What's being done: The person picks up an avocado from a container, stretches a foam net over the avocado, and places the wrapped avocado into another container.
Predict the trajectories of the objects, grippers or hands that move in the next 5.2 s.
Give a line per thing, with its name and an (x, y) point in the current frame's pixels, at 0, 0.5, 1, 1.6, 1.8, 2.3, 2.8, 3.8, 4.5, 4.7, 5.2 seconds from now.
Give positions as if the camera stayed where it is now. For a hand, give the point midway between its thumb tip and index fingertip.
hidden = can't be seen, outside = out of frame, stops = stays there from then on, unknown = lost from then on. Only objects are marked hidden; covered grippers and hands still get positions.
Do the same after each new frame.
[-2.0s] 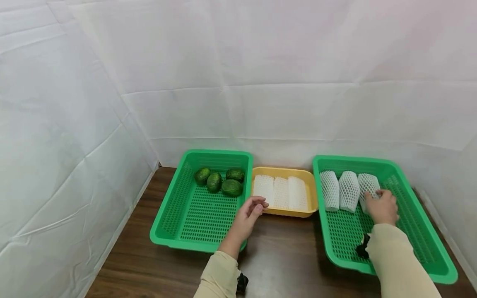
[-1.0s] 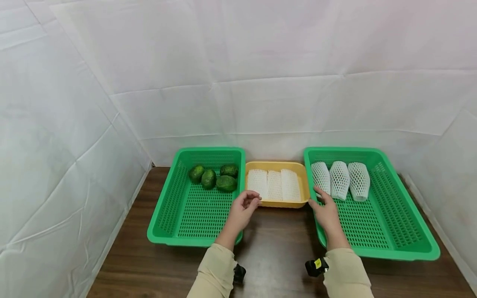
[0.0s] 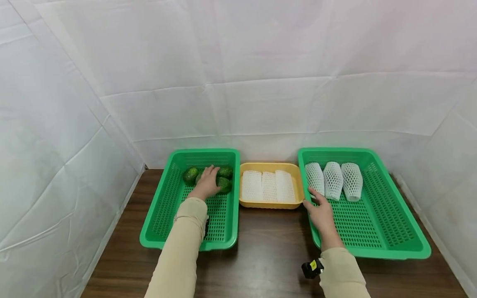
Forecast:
green avocado: (224, 185) (223, 189) (222, 203) (223, 190) (222, 184) (227, 180) (240, 186) (266, 196) (277, 208) (278, 214) (276, 223)
left hand: (223, 177) (227, 188) (226, 200) (226, 188) (226, 183) (231, 179) (244, 184) (269, 194) (278, 205) (278, 211) (276, 219)

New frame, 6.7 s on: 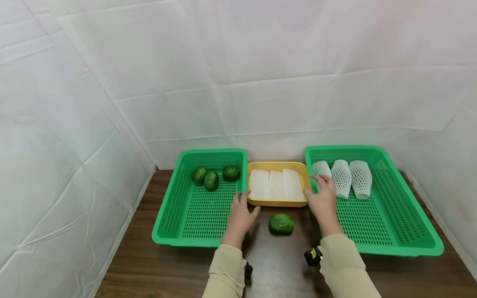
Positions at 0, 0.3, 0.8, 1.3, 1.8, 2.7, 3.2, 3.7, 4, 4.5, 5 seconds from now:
green avocado: (281, 223) (281, 223) (281, 223) (281, 223) (281, 223) (281, 223) (279, 222) (284, 193) (289, 166) (282, 172) (288, 173)
white foam net: (292, 185) (292, 185) (290, 180) (284, 165) (264, 197) (262, 195) (260, 195) (261, 194) (263, 194) (264, 194) (268, 193)
left hand: (256, 196) (255, 196) (256, 195) (255, 189) (259, 192) (269, 197) stops
right hand: (305, 181) (285, 181) (293, 179) (290, 167) (270, 189) (278, 197) (282, 218) (288, 189) (296, 162) (287, 164) (287, 165)

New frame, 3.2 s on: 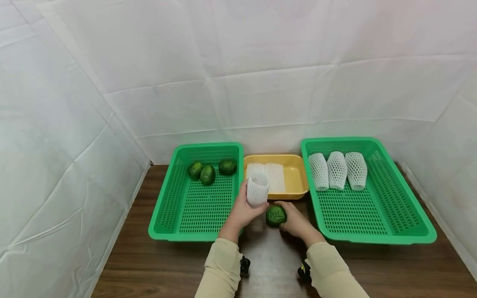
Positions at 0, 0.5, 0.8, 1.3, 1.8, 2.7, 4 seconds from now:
green avocado: (276, 215) (281, 186) (285, 159) (279, 166) (285, 167) (260, 178) (254, 190)
right hand: (279, 211) (284, 183) (292, 156) (284, 158) (284, 158) (266, 172) (251, 182)

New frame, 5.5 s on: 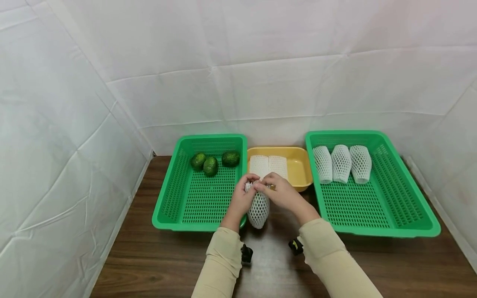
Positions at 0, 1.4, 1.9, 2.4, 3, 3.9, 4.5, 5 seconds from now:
green avocado: (258, 207) hidden (333, 190) (332, 192) (340, 188) stops
white foam net: (258, 207) hidden (333, 190) (332, 192) (340, 186) stops
green avocado: (210, 166) (210, 166) (210, 166) (210, 166) (210, 166) (212, 166) (213, 165) (215, 180)
left hand: (261, 178) (253, 184) (251, 188) (250, 188) (251, 188) (224, 147) (220, 165) (220, 179)

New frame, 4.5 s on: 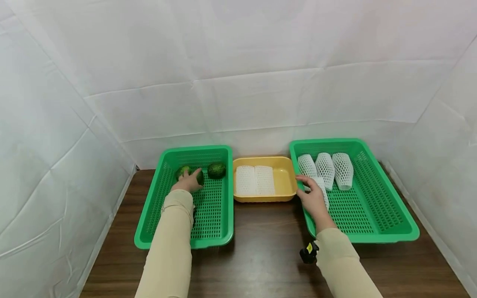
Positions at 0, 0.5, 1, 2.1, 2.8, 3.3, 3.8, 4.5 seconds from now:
green avocado: (198, 177) (200, 192) (201, 191) (231, 184) (245, 186) (259, 191) (265, 193) (269, 203)
left hand: (205, 177) (206, 191) (206, 187) (236, 182) (249, 182) (262, 185) (269, 188) (271, 197)

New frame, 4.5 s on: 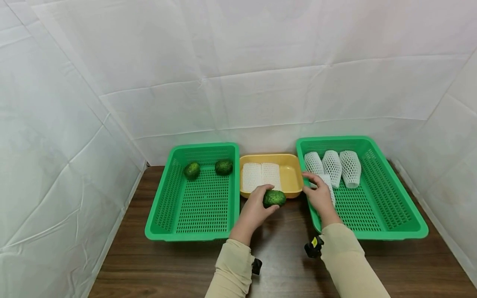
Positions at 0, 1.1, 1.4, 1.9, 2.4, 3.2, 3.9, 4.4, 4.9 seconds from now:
green avocado: (274, 199) (275, 211) (276, 213) stops
left hand: (277, 194) (278, 205) (278, 208) (278, 209) (278, 209) (245, 185) stops

